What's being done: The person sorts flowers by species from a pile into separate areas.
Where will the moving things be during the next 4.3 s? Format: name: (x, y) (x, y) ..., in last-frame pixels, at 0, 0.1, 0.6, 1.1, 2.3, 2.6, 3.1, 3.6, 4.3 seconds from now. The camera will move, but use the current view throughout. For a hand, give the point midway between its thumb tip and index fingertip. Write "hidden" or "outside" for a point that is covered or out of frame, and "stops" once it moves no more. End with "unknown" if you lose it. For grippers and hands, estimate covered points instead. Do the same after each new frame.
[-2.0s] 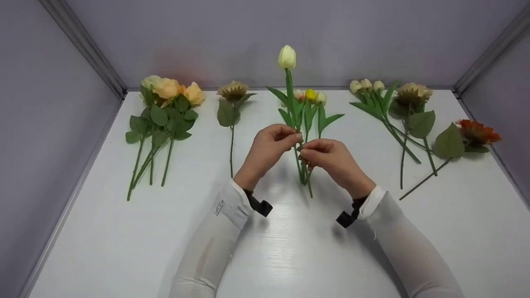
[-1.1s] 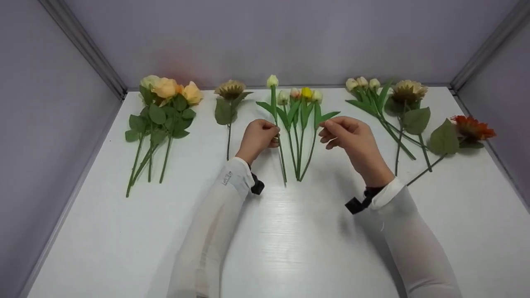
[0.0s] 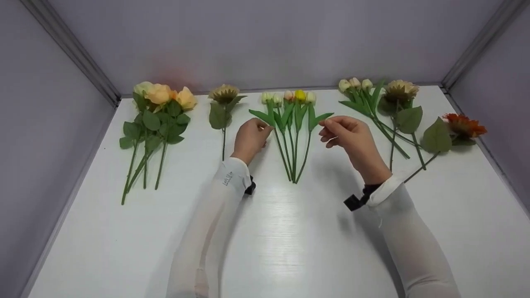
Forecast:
beige sunflower: (395, 122) (395, 122) (395, 122) (395, 122) (400, 120) (399, 111) (331, 109) (310, 108) (293, 109)
left hand: (272, 127) (273, 126) (294, 152) (324, 188) (328, 198) (320, 184) (306, 167) (300, 165) (281, 158)
right hand: (322, 123) (322, 123) (325, 128) (388, 132) (398, 135) (392, 124) (328, 127) (305, 132) (303, 131)

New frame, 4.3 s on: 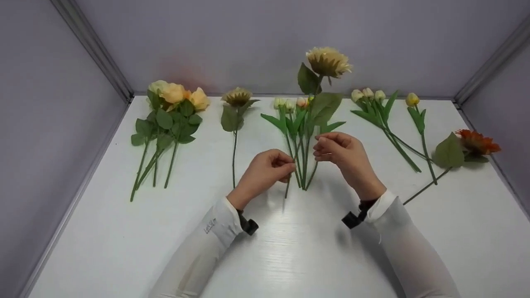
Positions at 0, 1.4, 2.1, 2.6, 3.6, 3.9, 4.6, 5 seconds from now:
beige sunflower: (311, 116) (244, 126) stops
orange sunflower: (455, 161) (455, 161) (455, 161) (455, 161) (459, 160) (475, 155) (373, 117) (338, 118)
left hand: (293, 164) (228, 152) (327, 165) (353, 196) (352, 201) (351, 196) (328, 164) (322, 162)
right hand: (317, 138) (318, 139) (346, 136) (416, 149) (446, 171) (462, 163) (366, 126) (332, 127)

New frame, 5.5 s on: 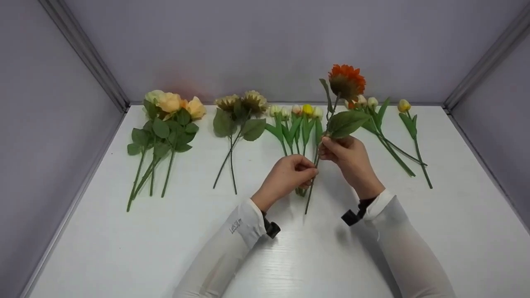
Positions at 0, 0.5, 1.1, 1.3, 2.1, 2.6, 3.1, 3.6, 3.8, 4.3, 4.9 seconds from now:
orange sunflower: (329, 129) (291, 127) (234, 131) stops
cream tulip: (376, 133) (376, 133) (376, 133) (376, 133) (376, 133) (376, 133) (376, 133) (376, 133) (376, 133) (381, 122) (312, 119)
left hand: (318, 169) (278, 160) (231, 158) (231, 159) (238, 149) (329, 184) (342, 201) (339, 203) (339, 203) (336, 194) (305, 148)
right hand: (323, 138) (318, 141) (316, 142) (316, 142) (317, 143) (342, 142) (397, 139) (403, 152) (403, 152) (395, 148) (319, 163)

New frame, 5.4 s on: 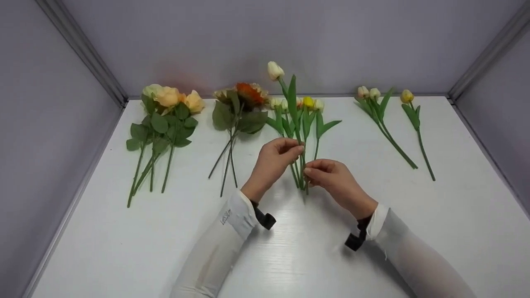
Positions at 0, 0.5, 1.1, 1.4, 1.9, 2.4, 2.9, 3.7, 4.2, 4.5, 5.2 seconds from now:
cream tulip: (296, 126) (310, 135) (339, 127) (336, 129) (338, 137) (327, 139) stops
pale yellow tulip: (418, 132) (418, 132) (418, 132) (418, 132) (418, 132) (418, 132) (418, 132) (418, 131) (421, 131) (425, 121) (300, 123)
left hand: (303, 145) (311, 155) (320, 176) (320, 179) (300, 144) (299, 144) (308, 152) (346, 205) (341, 200) (335, 187) (298, 143)
right hand: (304, 168) (317, 143) (334, 133) (333, 133) (337, 138) (327, 141) (338, 140) (426, 151) (431, 156) (425, 148) (315, 160)

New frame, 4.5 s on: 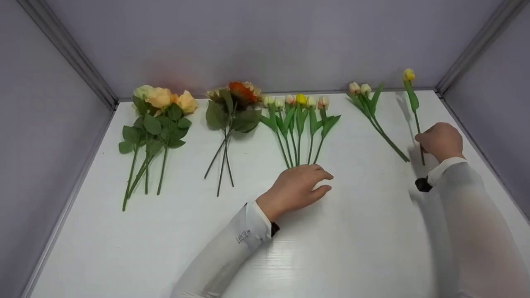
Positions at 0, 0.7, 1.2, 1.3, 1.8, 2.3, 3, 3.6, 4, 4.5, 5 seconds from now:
pale yellow tulip: (416, 114) (294, 119) (287, 131) (287, 131) (287, 134) (292, 128) stops
pink-tinged tulip: (372, 120) (372, 120) (372, 120) (372, 120) (372, 120) (372, 120) (372, 120) (372, 120) (372, 120) (386, 135) (388, 129)
greenish-white tulip: (375, 119) (375, 119) (375, 119) (375, 119) (375, 119) (375, 119) (375, 119) (375, 119) (375, 119) (392, 131) (393, 131)
left hand: (331, 182) (293, 140) (294, 144) (294, 144) (289, 143) (291, 139) (289, 132) (302, 163) (306, 168) (306, 170) (305, 166)
right hand: (416, 141) (310, 156) (298, 165) (297, 165) (313, 146) (326, 137) (325, 138) (341, 139) (383, 136) (406, 153) (399, 153)

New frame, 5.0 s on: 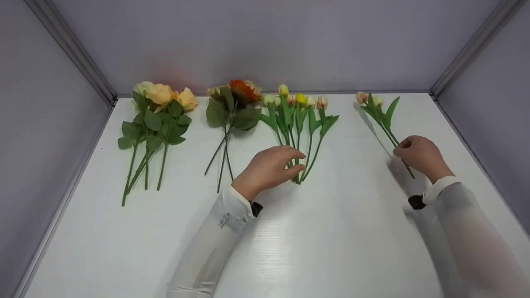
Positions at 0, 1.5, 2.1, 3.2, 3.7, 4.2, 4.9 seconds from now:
pink-tinged tulip: (385, 129) (286, 117) (312, 133) (331, 122) (323, 128) (318, 130) (316, 129)
left hand: (305, 163) (290, 134) (304, 154) (309, 163) (303, 155) (303, 156) (310, 164)
right hand: (395, 152) (296, 149) (307, 141) (329, 126) (322, 130) (316, 134) (344, 129)

